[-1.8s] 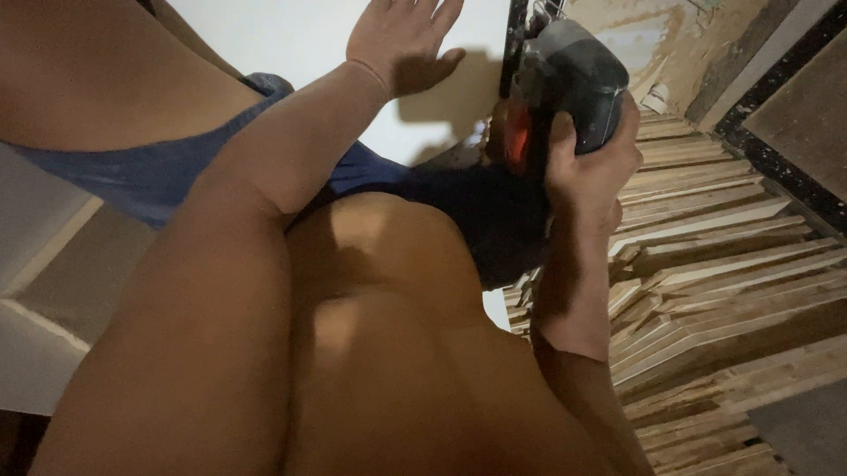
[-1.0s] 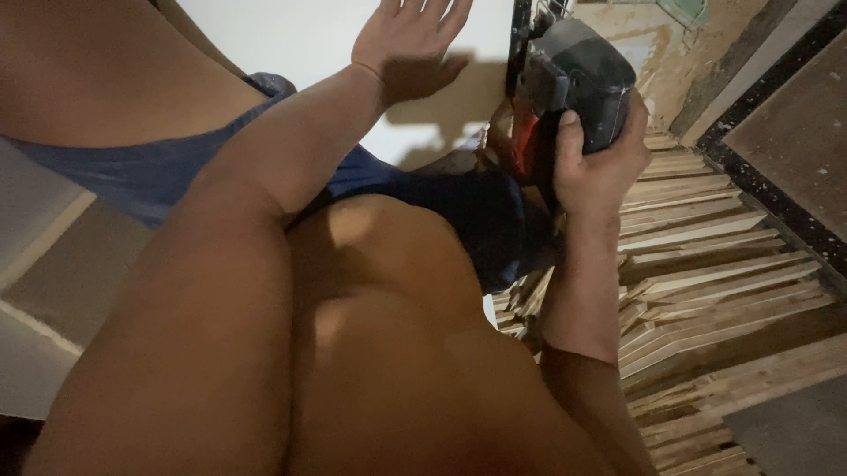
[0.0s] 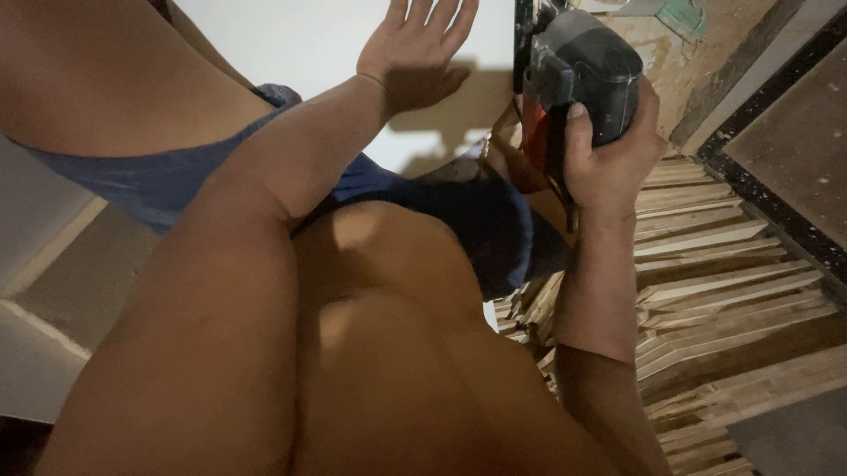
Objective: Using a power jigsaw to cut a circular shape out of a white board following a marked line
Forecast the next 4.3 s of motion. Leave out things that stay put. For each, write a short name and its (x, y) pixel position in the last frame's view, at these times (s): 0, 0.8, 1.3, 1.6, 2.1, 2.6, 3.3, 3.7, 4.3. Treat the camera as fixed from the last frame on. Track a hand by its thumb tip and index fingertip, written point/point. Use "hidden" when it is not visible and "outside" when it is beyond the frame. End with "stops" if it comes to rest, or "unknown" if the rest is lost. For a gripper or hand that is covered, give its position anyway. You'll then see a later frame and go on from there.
black and red power jigsaw: (578, 85) (582, 69) (586, 58) (589, 53) (590, 43) (590, 32) (590, 13) outside outside
white board: (384, 79) (378, 70) (377, 67) (376, 65) (374, 64) (374, 64) (376, 67) (379, 64) (370, 54)
right hand: (582, 106)/(630, 71) (590, 92)/(640, 52) (595, 84)/(643, 38) (595, 76)/(642, 32) (597, 63)/(646, 13) (596, 55)/(646, 1) (595, 36)/outside (599, 22)/outside (592, 2)/outside

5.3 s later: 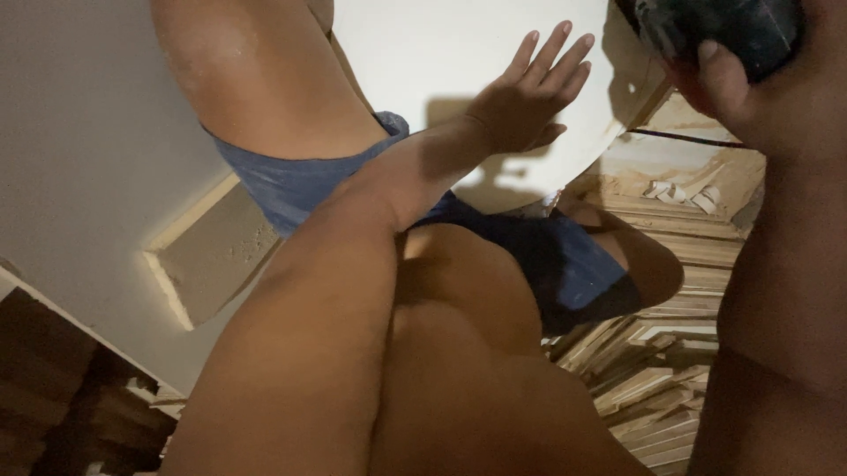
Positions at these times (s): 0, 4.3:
black and red power jigsaw: (715, 32) outside
white board: (483, 79) (522, 49)
left hand: (554, 129)/(588, 63) outside
right hand: (719, 47)/outside outside

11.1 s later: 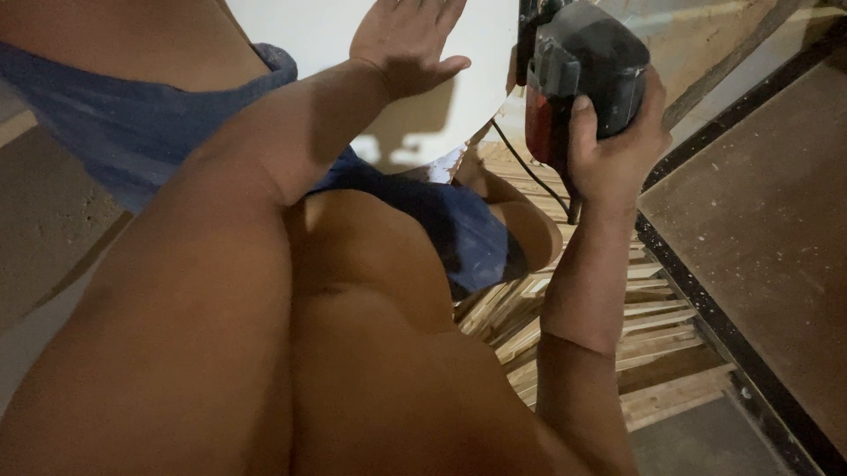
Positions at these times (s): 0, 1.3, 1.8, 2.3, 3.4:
black and red power jigsaw: (582, 77) (595, 50) (603, 35) (606, 21) outside
right hand: (588, 100)/(637, 62) (598, 72)/(654, 23) (603, 58)/(660, 3) (607, 42)/outside (614, 5)/outside

